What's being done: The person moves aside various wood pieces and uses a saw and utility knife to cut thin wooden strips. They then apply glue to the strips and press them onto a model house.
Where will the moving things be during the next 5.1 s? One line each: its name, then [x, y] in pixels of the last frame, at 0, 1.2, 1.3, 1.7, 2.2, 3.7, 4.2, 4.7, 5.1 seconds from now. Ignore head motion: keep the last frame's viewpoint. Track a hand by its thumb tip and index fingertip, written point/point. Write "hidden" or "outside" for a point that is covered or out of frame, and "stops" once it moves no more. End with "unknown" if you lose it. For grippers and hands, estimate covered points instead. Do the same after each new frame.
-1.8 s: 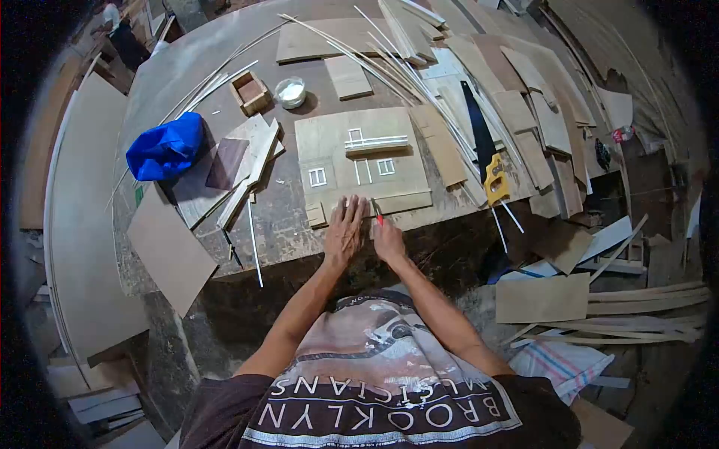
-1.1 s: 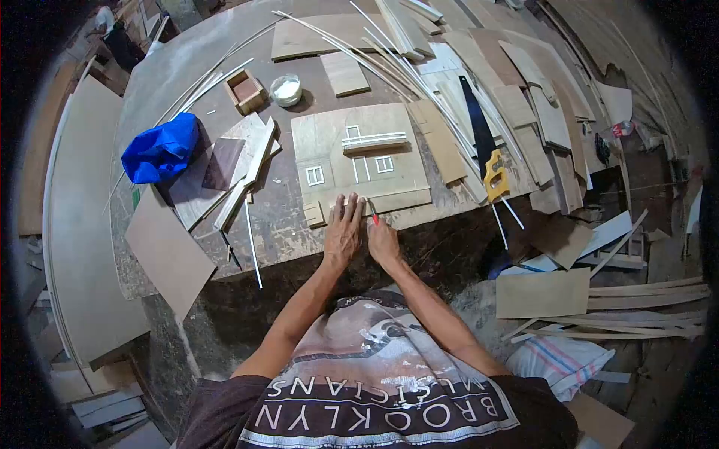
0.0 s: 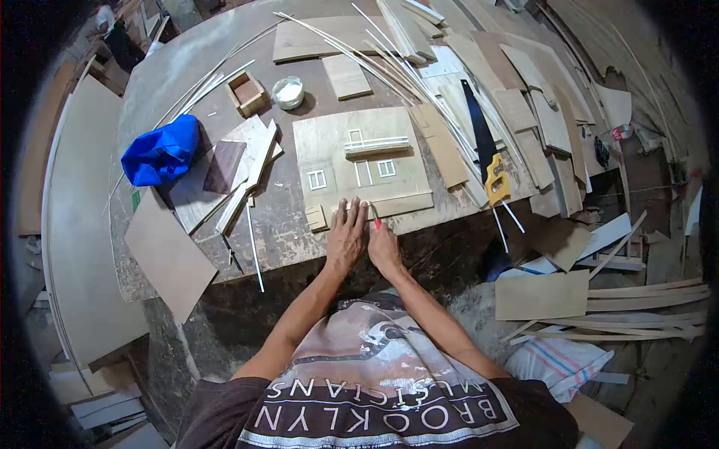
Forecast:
long thin wooden strips: [401, 198] [400, 196] [401, 203] [402, 208] [402, 211] [404, 215] [403, 208] stops
right hand: [372, 228]/[378, 229] [371, 225]/[378, 226] [372, 226]/[377, 231] [375, 227]/[375, 242] [372, 229]/[373, 246] [376, 233]/[372, 256] stops

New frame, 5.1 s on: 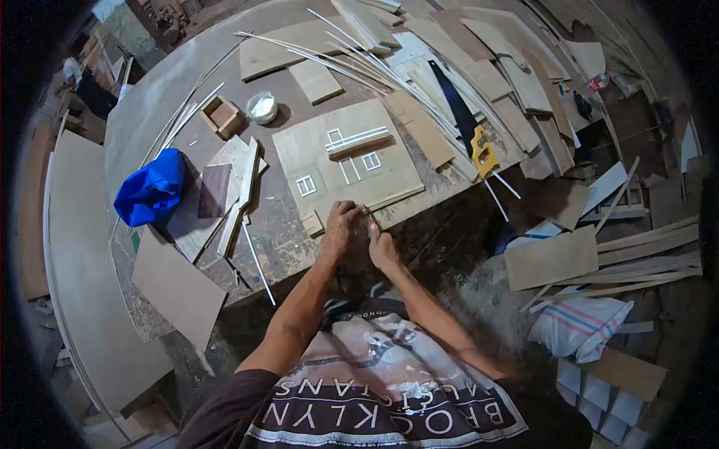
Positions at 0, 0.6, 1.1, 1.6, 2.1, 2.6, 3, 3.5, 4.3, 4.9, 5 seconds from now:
red utility knife: [372, 221] [371, 220] [374, 227] [398, 197] [394, 180] [389, 178] [387, 180] [413, 170] [422, 164] stops
short thin wooden strip: hidden hidden hidden hidden hidden [350, 211] [349, 206] [349, 206] [341, 206] [342, 187] [337, 186]
small wooden block: [311, 223] [311, 223] [311, 223] [311, 223] [311, 223] [311, 223] [308, 222] [291, 229] stops
left hand: [359, 218]/[361, 208] [357, 220]/[360, 207] [358, 218]/[361, 208] [355, 217]/[358, 210] [355, 218]/[359, 207] [339, 220]/[341, 206] [338, 220]/[331, 203] [307, 237]/[302, 222] [332, 223]/[327, 221] [326, 195]/[322, 200] [323, 197]/[321, 200]
right hand: [371, 224]/[375, 245] [371, 225]/[374, 243] [376, 233]/[378, 250] [391, 205]/[398, 202] [394, 189]/[395, 182] [388, 187]/[389, 181] [388, 190]/[387, 177] [428, 171]/[417, 160] [358, 209]/[355, 204] [349, 199]/[346, 193] [343, 197]/[339, 190]

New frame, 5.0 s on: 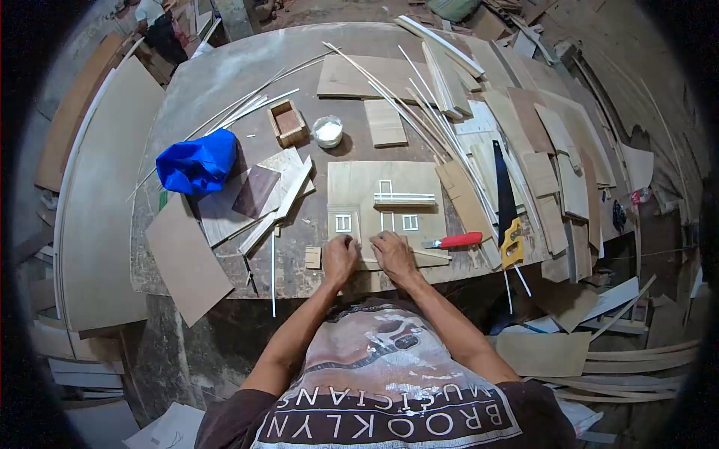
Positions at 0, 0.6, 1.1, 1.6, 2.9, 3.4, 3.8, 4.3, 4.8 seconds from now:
short thin wooden strip: [374, 239] [359, 220] stops
short thin wooden strip: [368, 260] [368, 260] [368, 260] [368, 260] [328, 230] [331, 219] stops
left hand: [356, 241]/[353, 243] [351, 255]/[350, 244] [351, 256]/[350, 242] [351, 257]/[351, 243] [326, 235]/[322, 240] [325, 236]/[320, 241] [328, 234]/[319, 239] [327, 233]/[319, 241] [325, 234]/[333, 218]
right hand: [374, 249]/[373, 240] [361, 240]/[359, 227] stops

